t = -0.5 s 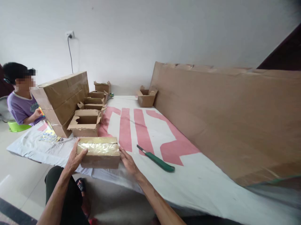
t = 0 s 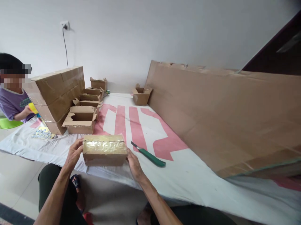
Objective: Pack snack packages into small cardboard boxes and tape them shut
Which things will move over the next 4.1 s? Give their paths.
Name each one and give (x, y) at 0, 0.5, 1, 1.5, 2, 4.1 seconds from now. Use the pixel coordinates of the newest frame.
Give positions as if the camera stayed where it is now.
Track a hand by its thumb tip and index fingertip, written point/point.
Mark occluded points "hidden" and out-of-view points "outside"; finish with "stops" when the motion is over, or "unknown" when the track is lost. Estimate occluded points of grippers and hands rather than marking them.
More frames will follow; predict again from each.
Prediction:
green utility knife: (150, 156) (150, 156) (150, 156) (148, 151) (162, 148) (108, 136)
left hand: (86, 145)/(88, 143) (94, 145)/(93, 141) (93, 147)/(92, 142) (92, 141)/(91, 137) (94, 143)/(92, 138) unknown
right hand: (127, 150)/(120, 144) (131, 147)/(125, 140) (138, 153)/(135, 147) (152, 158)/(152, 157) (161, 154)/(158, 155) (112, 136)/(118, 140)

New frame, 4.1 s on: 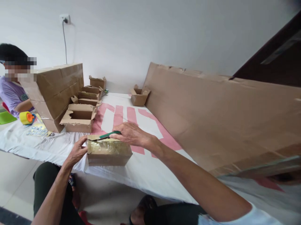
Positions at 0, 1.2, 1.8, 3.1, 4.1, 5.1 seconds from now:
small cardboard box with yellowish tape: hidden (108, 149) (106, 148) hidden (100, 147) (101, 151)
green utility knife: (107, 135) (118, 133) (127, 133) (157, 162) stops
right hand: (111, 135)/(117, 140) (118, 130)/(127, 135) (132, 131)/(139, 134) (128, 151)/(128, 147) (124, 157)/(124, 141) (115, 173)/(114, 159)

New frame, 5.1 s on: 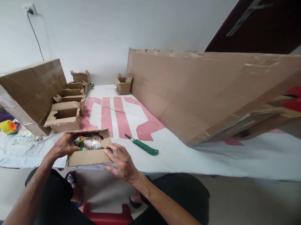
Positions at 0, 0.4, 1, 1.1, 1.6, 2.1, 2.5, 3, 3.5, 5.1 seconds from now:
small cardboard box with yellowish tape: (89, 148) (89, 146) (88, 146) (88, 146) (91, 145) (93, 144) (93, 143) (89, 144) (90, 147) (85, 156)
red and clear snack package: (89, 142) (89, 142) (89, 142) (89, 142) (89, 142) (89, 142) (89, 142) (89, 142) (87, 141) (86, 130)
left hand: (79, 146)/(78, 136) (79, 147)/(76, 136) (75, 145)/(75, 135) (75, 144)/(75, 135) (79, 148)/(78, 139) (79, 146)/(78, 136) (65, 136)/(66, 130) (78, 146)/(77, 132) (80, 153)/(75, 128) (81, 137)/(76, 137)
right hand: (104, 165)/(101, 152) (103, 158)/(100, 151) (97, 153)/(94, 147) (96, 151)/(96, 148) (109, 136)/(107, 137) (107, 138)/(107, 140) (107, 138)/(107, 140) (101, 142)/(102, 140) (96, 145)/(99, 141) (99, 115)/(92, 119)

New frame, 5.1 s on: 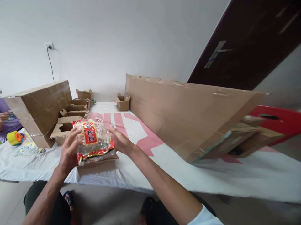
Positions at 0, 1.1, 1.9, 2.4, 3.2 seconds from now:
red and clear snack package: (93, 141) (96, 134) (87, 120) (89, 125) (88, 117)
left hand: (89, 147)/(83, 146) (75, 126)/(71, 118) (80, 132)/(79, 129) (85, 139)/(85, 135) (84, 131)/(83, 128)
right hand: (105, 128)/(98, 131) (104, 129)/(98, 119) (94, 129)/(92, 130) (98, 133)/(97, 133) (100, 122)/(95, 122)

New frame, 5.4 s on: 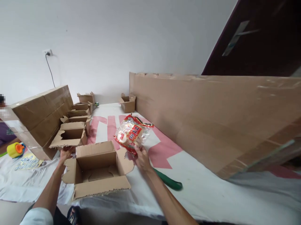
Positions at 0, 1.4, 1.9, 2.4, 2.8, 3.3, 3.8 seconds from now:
red and clear snack package: (132, 134) (128, 135) (126, 134) (115, 122) (78, 123) (55, 133) (64, 144)
right hand: (135, 144)/(134, 141) (131, 147)/(131, 143) (129, 147)/(129, 144) (120, 135)/(122, 131) (93, 136)/(93, 126) (111, 145)/(111, 134) (121, 162)/(122, 154)

